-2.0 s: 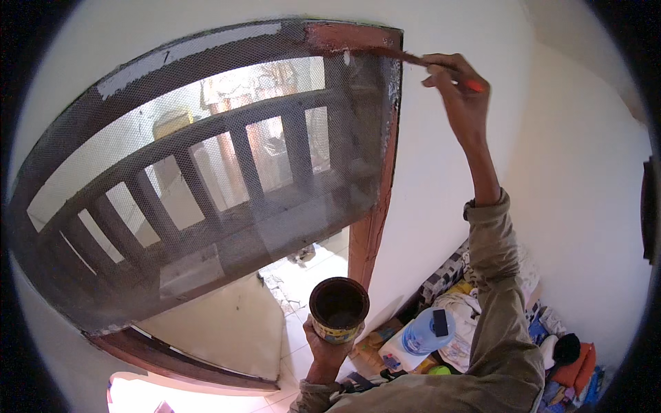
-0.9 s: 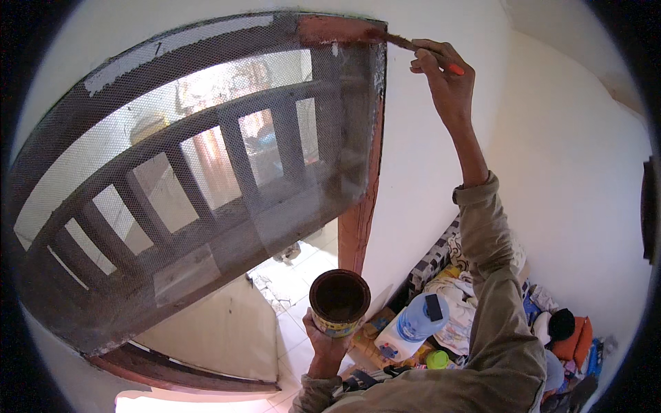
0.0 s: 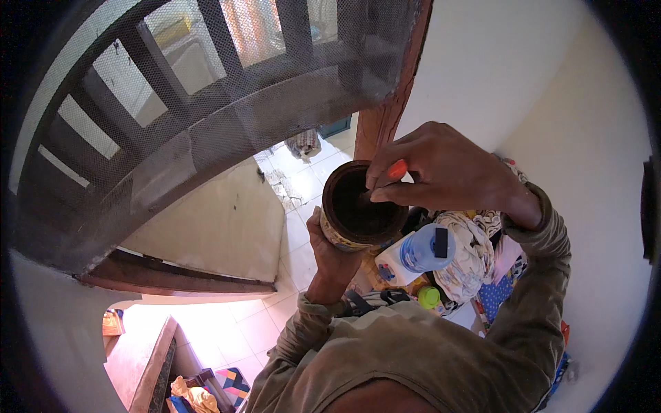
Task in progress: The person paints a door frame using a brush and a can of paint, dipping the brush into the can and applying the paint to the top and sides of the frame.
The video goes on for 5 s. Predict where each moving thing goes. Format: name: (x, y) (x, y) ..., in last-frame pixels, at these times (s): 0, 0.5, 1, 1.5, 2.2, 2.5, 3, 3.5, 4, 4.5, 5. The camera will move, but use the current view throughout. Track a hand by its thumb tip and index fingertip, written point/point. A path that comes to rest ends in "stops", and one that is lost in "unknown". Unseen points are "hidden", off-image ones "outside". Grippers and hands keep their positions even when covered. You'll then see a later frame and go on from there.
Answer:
yellow paint can: (362, 205) (364, 203) (356, 198) (351, 195) (330, 185) (328, 179) (316, 198) (308, 205) stops
paintbrush with orange-tipped handle: (384, 179) (407, 151) (402, 151) (402, 173) (391, 173) (394, 173) outside outside outside outside outside
left hand: (316, 211)/(349, 192) (318, 210)/(346, 189) (313, 207)/(340, 187) (309, 206)/(337, 184) (318, 201)/(336, 179) (352, 206)/(342, 174) (287, 204)/(323, 188) (279, 213)/(314, 190) stops
right hand: (382, 196)/(380, 183) (413, 150)/(407, 143) (408, 137)/(404, 137) (432, 154)/(422, 165) (422, 189)/(407, 174) (401, 204)/(402, 184) (494, 6)/outside outside outside outside outside

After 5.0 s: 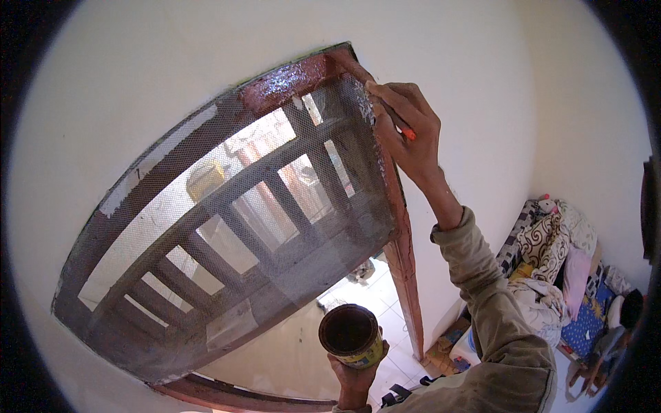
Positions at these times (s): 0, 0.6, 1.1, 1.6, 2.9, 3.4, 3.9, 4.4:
paintbrush with orange-tipped handle: (370, 85) (353, 95) (342, 86) (356, 102) (390, 69) (409, 121) (408, 134) (397, 95)
left hand: (328, 344)/(354, 324) (327, 344)/(353, 325) (326, 344)/(351, 326) (328, 345)/(351, 327) (336, 343)/(360, 324) (338, 345)/(360, 326) (338, 343)/(359, 326) (344, 343)/(364, 326)
right hand: (376, 110)/(369, 86) (349, 118)/(349, 88) (331, 102)/(341, 72) (350, 114)/(357, 91) (387, 73)/(380, 72) (408, 120)/(406, 120) (412, 136)/(403, 132) (402, 101)/(393, 96)

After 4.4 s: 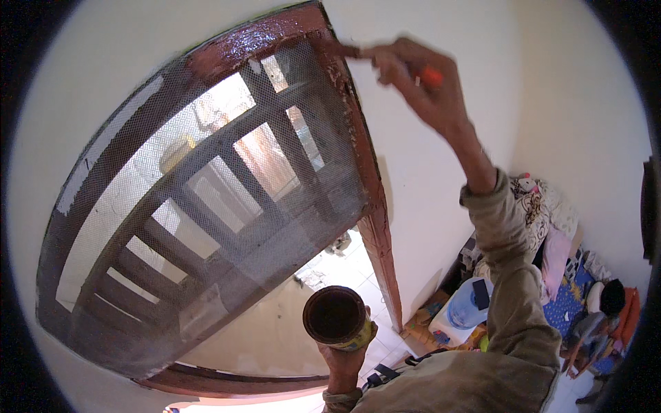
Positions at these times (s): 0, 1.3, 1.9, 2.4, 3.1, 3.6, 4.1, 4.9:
yellow paint can: (337, 318) (338, 317) (340, 316) (337, 319) (338, 315) (326, 327) (307, 323) (271, 238)
paintbrush with orange-tipped handle: (376, 56) (386, 79) (388, 87) (410, 155) (424, 192) (342, 170) (318, 162) (327, 146)
left hand: (320, 325)/(340, 306) (329, 323)/(340, 305) (337, 323)/(346, 302) (366, 326)/(344, 305) (350, 318)/(349, 301) (318, 331)/(337, 311) (292, 327)/(316, 302) (258, 259)/(291, 221)
right hand: (382, 62)/(371, 57) (390, 92)/(381, 80) (380, 96)/(372, 92) (415, 158)/(405, 149) (448, 222)/(434, 199) (348, 215)/(363, 172) (314, 223)/(331, 166) (334, 202)/(353, 152)

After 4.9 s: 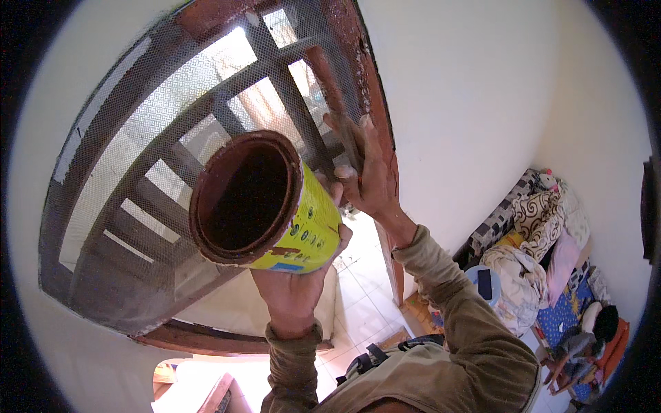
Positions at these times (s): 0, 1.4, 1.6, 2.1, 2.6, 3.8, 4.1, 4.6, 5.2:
yellow paint can: (264, 202) (266, 149) stops
paintbrush with orange-tipped handle: (336, 106) (389, 137) (404, 149) (392, 55) (398, 103) (399, 86) (415, 82) (412, 98) (412, 96)
left hand: (249, 224)/(289, 185) (254, 174)/(295, 133) (247, 175)/(287, 133) (245, 173)/(288, 129) (246, 173)/(293, 130) (245, 179)/(289, 132) (242, 177)/(286, 130) stops
right hand: (339, 168)/(365, 116) (404, 160)/(392, 127) (410, 173)/(406, 146) (385, 57)/(384, 46) (401, 118)/(400, 104) (397, 110)/(389, 88) (419, 101)/(408, 79) (410, 108)/(400, 92) (416, 102)/(407, 89)

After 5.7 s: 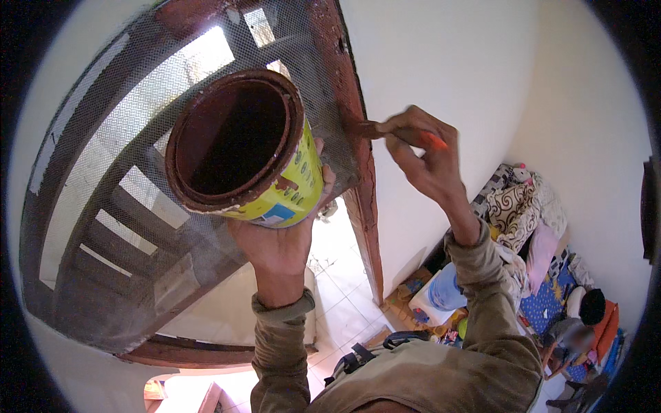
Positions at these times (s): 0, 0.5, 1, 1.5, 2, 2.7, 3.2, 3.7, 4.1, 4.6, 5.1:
paintbrush with orange-tipped handle: (393, 132) (398, 125) (390, 143) (401, 136) (396, 86) outside (388, 6) outside (374, 4) outside outside
right hand: (390, 137)/(384, 128) (398, 133)/(393, 123) (392, 151)/(386, 138) (398, 143)/(393, 133) (397, 94)/(390, 82) outside (393, 12)/(379, 4) outside (371, 8)/(361, 4) outside outside

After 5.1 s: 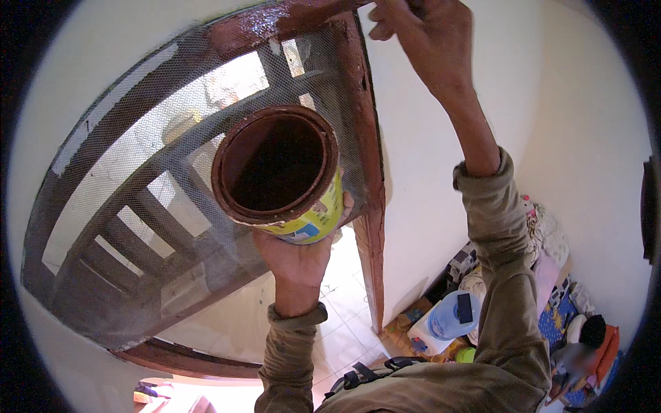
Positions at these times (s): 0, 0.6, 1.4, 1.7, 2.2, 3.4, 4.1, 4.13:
paintbrush with orange-tipped handle: (356, 3) (404, 54) (404, 206) (395, 233) (402, 207) (397, 218) stops
right hand: outside (403, 55)/(404, 51) (401, 213)/(401, 199) (399, 237)/(393, 227) (403, 212)/(399, 203) (394, 230)/(389, 212) (404, 224)/(397, 217) (403, 225)/(395, 219)

